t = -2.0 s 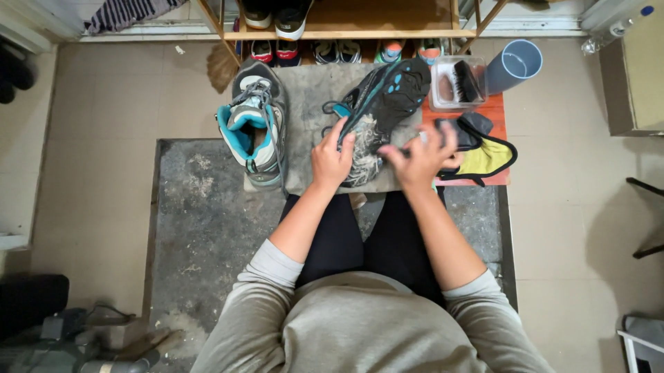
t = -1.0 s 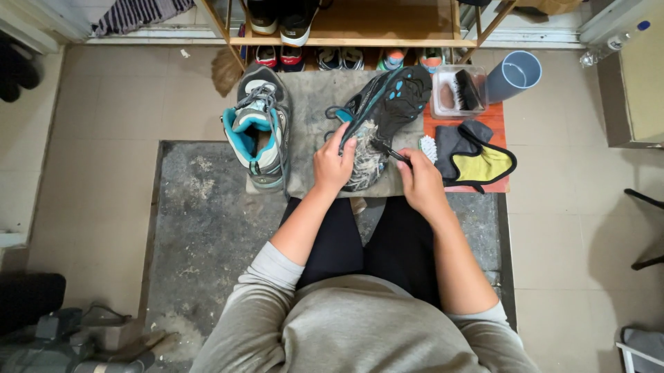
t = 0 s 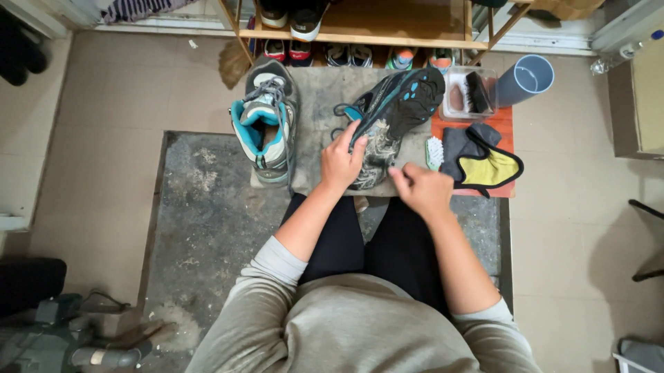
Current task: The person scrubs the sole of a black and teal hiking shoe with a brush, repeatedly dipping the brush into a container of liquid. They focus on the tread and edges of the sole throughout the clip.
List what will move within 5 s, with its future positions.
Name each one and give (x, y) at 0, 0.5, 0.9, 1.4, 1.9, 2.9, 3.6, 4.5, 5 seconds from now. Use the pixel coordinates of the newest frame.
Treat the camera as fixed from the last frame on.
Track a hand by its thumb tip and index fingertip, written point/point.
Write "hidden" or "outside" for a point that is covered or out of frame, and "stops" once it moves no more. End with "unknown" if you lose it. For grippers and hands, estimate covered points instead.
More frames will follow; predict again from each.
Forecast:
small black brush: (394, 169) (405, 147) (393, 165) (403, 144) (400, 143) (380, 156) (396, 135) (394, 143) (394, 143)
left hand: (366, 138)/(361, 120) (366, 138)/(359, 120) (365, 141)/(359, 122) (360, 141)/(360, 122) (363, 142)/(359, 122) (364, 143)/(360, 124) (358, 139)/(357, 121) (352, 140)/(358, 122) (352, 139)/(357, 120)
right hand: (392, 172)/(409, 183) (414, 157)/(430, 171) (391, 168)/(410, 181) (409, 153)/(428, 168) (405, 151)/(426, 165) (384, 161)/(406, 170) (394, 134)/(419, 139) (384, 143)/(411, 150) (385, 144)/(411, 154)

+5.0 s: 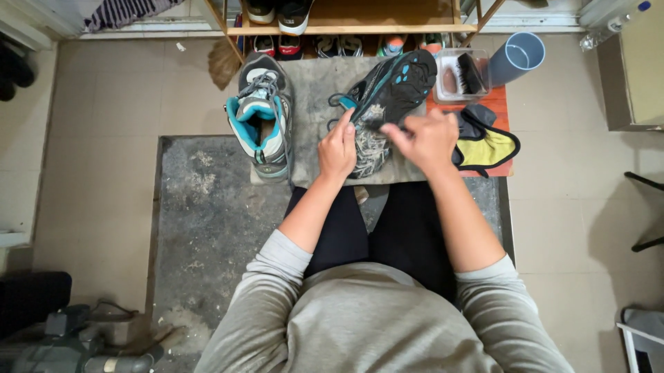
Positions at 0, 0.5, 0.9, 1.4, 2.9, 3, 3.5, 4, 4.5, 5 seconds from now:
small black brush: (392, 127) (397, 125) (383, 156) (390, 141) (384, 156) (388, 148) (384, 157) (400, 139) (386, 151) (397, 136)
left hand: (350, 126)/(354, 108) (354, 126)/(355, 109) (356, 127)/(355, 110) (368, 130)/(359, 111) stops
right hand: (384, 129)/(410, 137) (395, 130)/(417, 143) (380, 157)/(404, 166) (391, 148)/(414, 158) (383, 159)/(408, 166) (392, 152)/(417, 161) (382, 160)/(407, 169) (399, 147)/(422, 159) (385, 158)/(409, 169) (398, 144)/(420, 157)

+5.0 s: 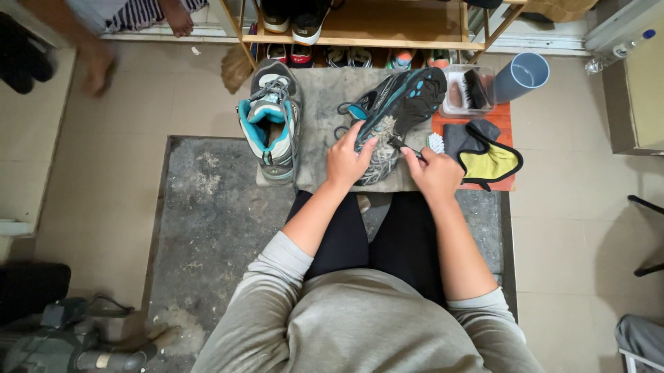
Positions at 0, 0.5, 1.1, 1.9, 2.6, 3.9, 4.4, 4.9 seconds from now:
small black brush: (403, 146) (392, 160) (398, 152) (403, 142) (412, 131) (403, 134) (418, 118) (409, 131)
left hand: (378, 140)/(365, 121) (379, 140)/(367, 121) (374, 137)/(368, 120) (371, 136)/(367, 120) (369, 135)/(366, 119) stops
right hand: (403, 154)/(425, 167) (391, 162)/(413, 172) (390, 154)/(410, 150) (386, 140)/(406, 133) (397, 127)/(417, 122) (388, 131)/(409, 126) (413, 117)/(431, 116) (396, 128)/(417, 126)

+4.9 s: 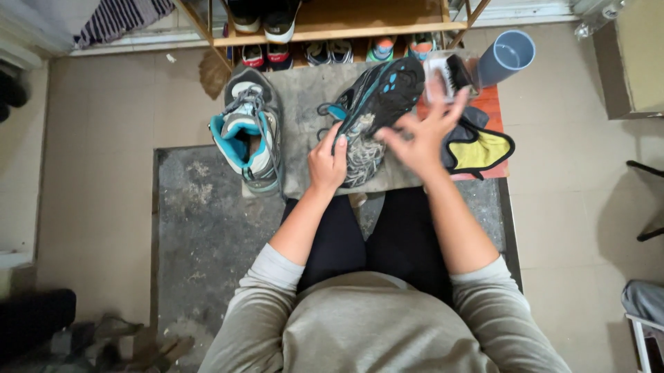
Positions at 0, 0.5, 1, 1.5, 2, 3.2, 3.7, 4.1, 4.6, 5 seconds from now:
small black brush: (390, 132) (376, 150) (391, 143) (398, 140) (384, 162) (391, 156) (393, 149) stops
left hand: (343, 138)/(344, 123) (353, 141)/(342, 124) (358, 143)/(343, 125) stops
right hand: (376, 129)/(398, 125) (359, 158)/(385, 142) (372, 144)/(403, 137) (386, 141)/(413, 138) (369, 169)/(395, 158) (377, 158)/(405, 154) (385, 149)/(413, 153) stops

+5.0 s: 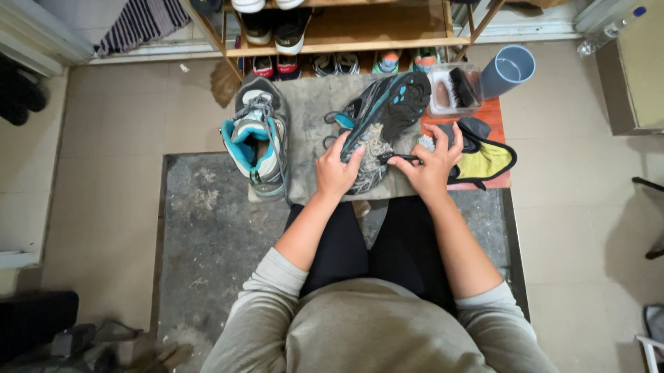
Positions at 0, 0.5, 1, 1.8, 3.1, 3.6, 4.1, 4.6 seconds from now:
small black brush: (398, 157) (400, 157) (400, 157) (403, 150) (406, 146) (388, 158) (388, 150) (393, 122)
left hand: (364, 150)/(352, 133) (364, 149)/(352, 132) (362, 148)/(350, 131) (363, 148)/(351, 131) (368, 149)/(354, 130) (364, 148)/(351, 132) (355, 146)/(352, 130) (352, 144)/(350, 128)
right hand: (392, 158)/(417, 162) (394, 158)/(417, 161) (393, 158)/(417, 161) (394, 152)/(421, 154) (397, 146)/(423, 149) (377, 160)/(402, 154) (370, 156)/(393, 140) (384, 124)/(407, 112)

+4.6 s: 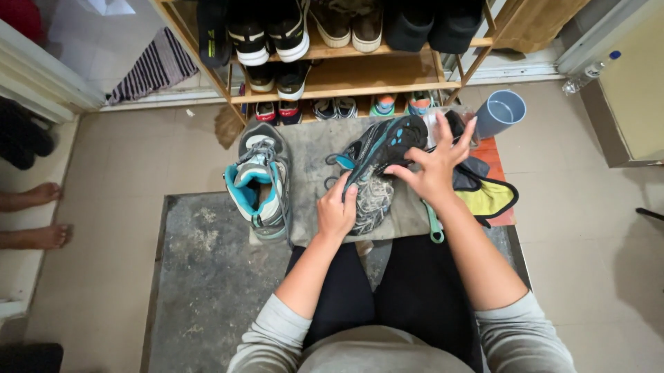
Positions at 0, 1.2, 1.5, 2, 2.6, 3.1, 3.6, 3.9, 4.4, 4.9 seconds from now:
black and teal hiking shoe with muddy sole: (379, 168) (379, 167) (377, 164) (382, 157) (384, 154) (373, 113) (375, 108) (372, 108) (372, 114) (374, 120)
small black brush: (394, 166) (390, 185) (389, 182) (397, 170) (397, 164) (383, 125) (381, 106) (381, 110) (387, 105) (398, 97)
left hand: (354, 187)/(352, 172) (357, 187)/(352, 172) (357, 184)/(352, 169) (366, 183)/(355, 165) (369, 172)/(360, 157) (357, 126)/(351, 120) (359, 105)/(356, 113) (356, 105)/(353, 113) (350, 113)/(354, 119) (359, 119)/(360, 122)
right hand: (385, 167)/(408, 156) (379, 185)/(404, 181) (381, 188)/(406, 181) (389, 174)/(412, 170) (388, 167)/(411, 161) (371, 129)/(394, 117) (368, 107)/(390, 100) (368, 111)/(389, 104) (378, 106)/(399, 102) (388, 100)/(411, 100)

